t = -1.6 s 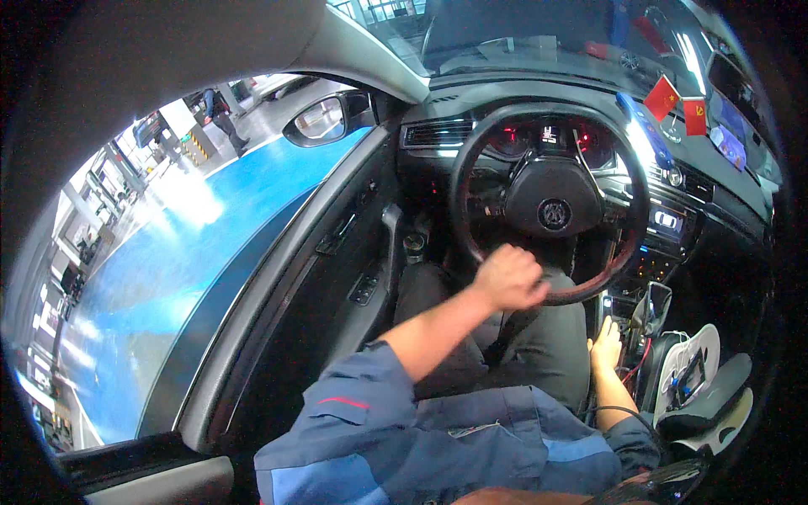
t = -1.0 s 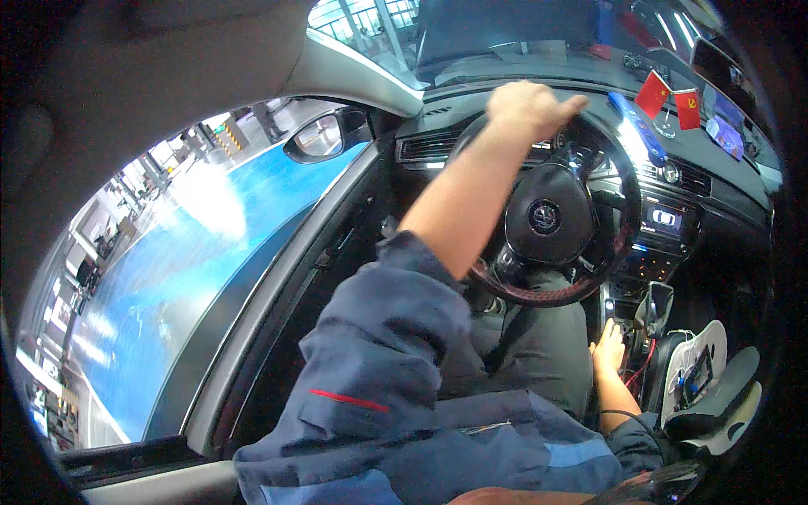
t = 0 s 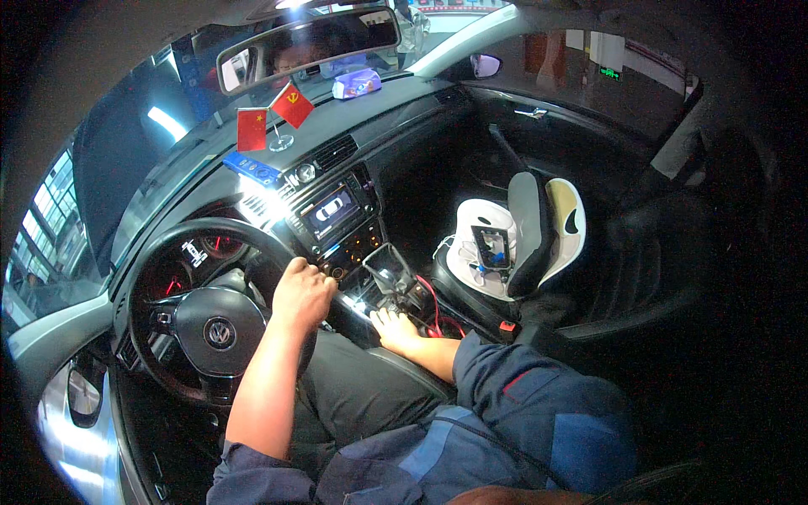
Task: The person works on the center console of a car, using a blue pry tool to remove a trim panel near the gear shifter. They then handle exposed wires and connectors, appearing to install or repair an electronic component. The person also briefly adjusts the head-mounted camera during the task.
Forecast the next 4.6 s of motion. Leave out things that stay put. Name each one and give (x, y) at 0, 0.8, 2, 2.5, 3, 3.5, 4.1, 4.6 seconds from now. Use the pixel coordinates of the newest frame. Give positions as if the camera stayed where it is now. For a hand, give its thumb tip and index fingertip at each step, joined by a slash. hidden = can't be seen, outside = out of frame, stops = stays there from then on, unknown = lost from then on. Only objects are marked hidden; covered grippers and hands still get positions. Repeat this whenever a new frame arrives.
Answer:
gear shifter with black leather boot: (390, 271) (390, 271) (390, 271) (385, 263) (390, 264) (391, 259) (408, 267) (405, 270)
left hand: (326, 290)/(321, 295) (338, 352)/(331, 355) (346, 353)/(344, 351) (341, 352)/(339, 352) (345, 275)/(319, 249) (200, 346)/(172, 318) (331, 203)/(309, 171) (249, 387)/(230, 358)
right hand: (384, 339)/(374, 311) (383, 336)/(373, 309) (380, 325)/(385, 320) (368, 272)/(378, 260) (382, 291)/(379, 266) (385, 281)/(387, 263) (402, 293)/(404, 271) (402, 294)/(400, 273)

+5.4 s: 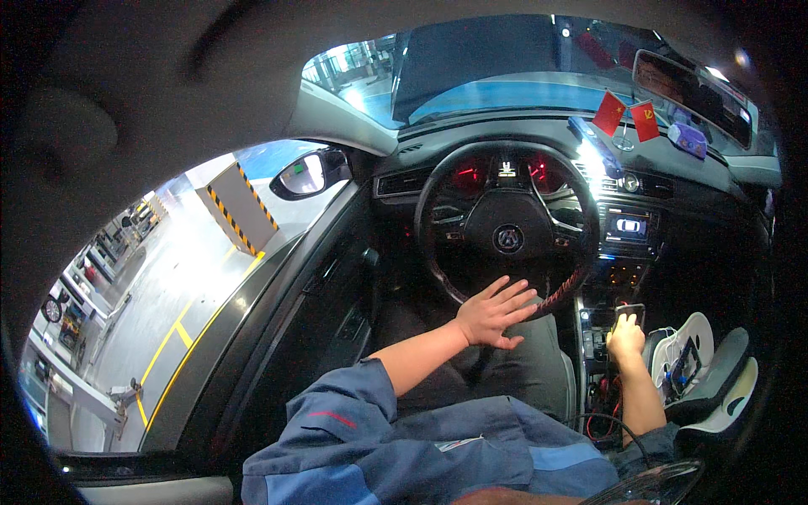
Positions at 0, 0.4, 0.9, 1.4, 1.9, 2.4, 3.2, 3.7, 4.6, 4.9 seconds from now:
left hand: (519, 338)/(534, 305) (553, 360)/(575, 332) (621, 255)/(611, 231) (546, 139)/(506, 134) (447, 171)/(430, 179) (444, 274)/(445, 279) (518, 301)/(540, 321) (531, 301)/(550, 324) (562, 289)/(590, 320) (563, 292)/(590, 321)

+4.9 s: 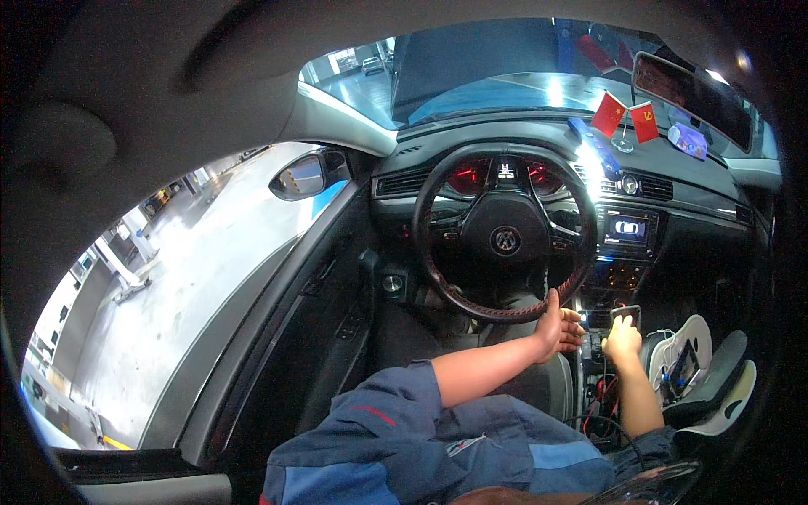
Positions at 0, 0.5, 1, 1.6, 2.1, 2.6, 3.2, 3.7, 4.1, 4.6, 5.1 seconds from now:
black Volkswagen steering wheel: (505, 236) (505, 239) (503, 241) (499, 242) (506, 240) (505, 232) (501, 229) (493, 222) (491, 224) (490, 223) (460, 230)
gear shifter with black leather boot: (625, 321) (626, 320) (627, 320) (628, 321) (628, 321) (627, 319) (631, 320) (631, 317) (621, 284) (626, 289) (626, 289)
left hand: (551, 289)/(577, 320) (555, 292)/(580, 323) (511, 317)/(528, 339) (423, 243)/(419, 245) (615, 227)/(605, 196) (473, 197)/(492, 169) (529, 126)/(495, 127) (517, 116)/(480, 113) (506, 115)/(475, 111) (514, 115)/(477, 113) (462, 110)/(472, 101)
right hand: (606, 344)/(621, 321) (610, 343)/(622, 322) (609, 345)/(623, 321) (609, 345)/(622, 324) (607, 344)/(622, 323) (608, 342)/(620, 321) (611, 330)/(623, 321) (612, 328)/(621, 321) (609, 299)/(615, 293) (591, 321)/(599, 296) (576, 319)/(583, 333)

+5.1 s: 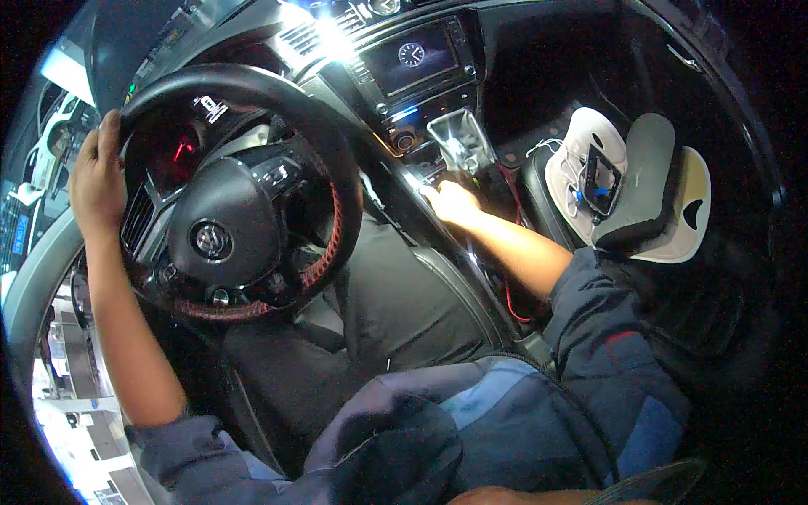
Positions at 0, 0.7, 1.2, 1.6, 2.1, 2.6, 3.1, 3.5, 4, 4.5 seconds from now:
black Volkswagen steering wheel: (220, 221) (215, 234) (228, 215) (224, 224) (274, 203) stops
left hand: (109, 139)/(112, 115) (100, 150)/(103, 159) (113, 141)/(114, 160) (107, 159)/(98, 158) (424, 217)/(413, 199) (418, 192)/(392, 198) (413, 194)/(392, 197) (417, 193)/(393, 196) (424, 194)/(407, 190) (459, 207)/(442, 195)
right hand: (422, 191)/(443, 195) (422, 188)/(439, 195) (425, 196)/(443, 185) (424, 205)/(441, 186) (421, 208)/(437, 185) (420, 215)/(430, 188) (445, 237)/(447, 218) (485, 196)/(486, 192) (491, 173)/(492, 170) (490, 176)/(489, 170)

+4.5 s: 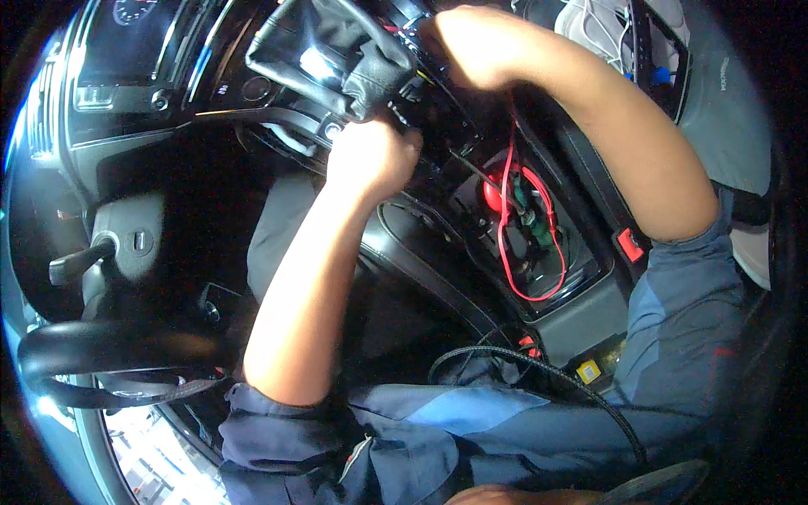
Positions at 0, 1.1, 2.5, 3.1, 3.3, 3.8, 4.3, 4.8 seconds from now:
left hand: (412, 135)/(385, 120) (425, 153)/(376, 106) (420, 148)/(377, 110) (420, 150)/(392, 131) (413, 151)/(383, 128) (419, 142)/(370, 114) (415, 151)/(397, 112) (440, 155)/(396, 107)
right hand: (449, 71)/(445, 60) (440, 78)/(442, 67) (440, 64)/(445, 62) (446, 68)/(451, 65) (450, 68)/(452, 63) (445, 67)/(448, 62) (443, 77)/(448, 65) (448, 93)/(437, 83)

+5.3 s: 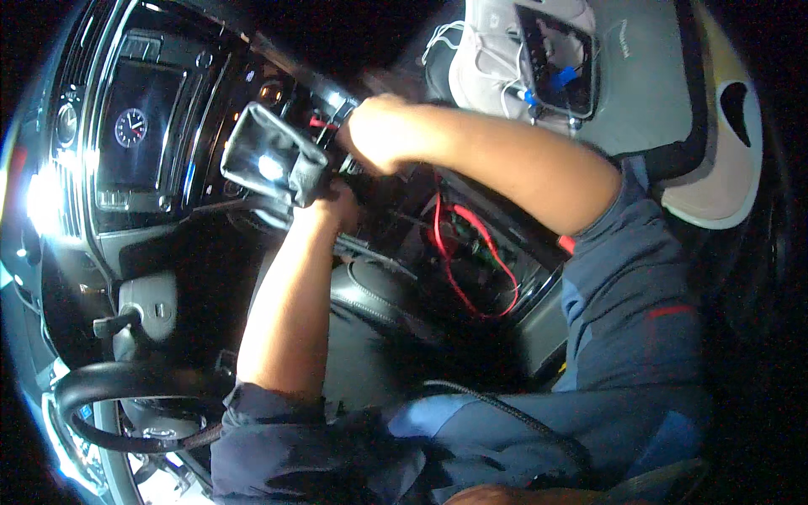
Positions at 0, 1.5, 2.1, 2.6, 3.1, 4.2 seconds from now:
blue pry tool: (564, 78) hidden hidden hidden (498, 83) (385, 148)
left hand: (366, 219)/(341, 195) (396, 269)/(384, 264) (395, 260)/(385, 262) (400, 254)/(391, 257) (396, 251)/(389, 254) (393, 223)/(397, 225)
right hand: (384, 164)/(377, 155) (403, 123)/(383, 111) (540, 90)/(535, 82) (543, 89)/(537, 89) (505, 89)/(508, 66) (377, 141)/(373, 125)

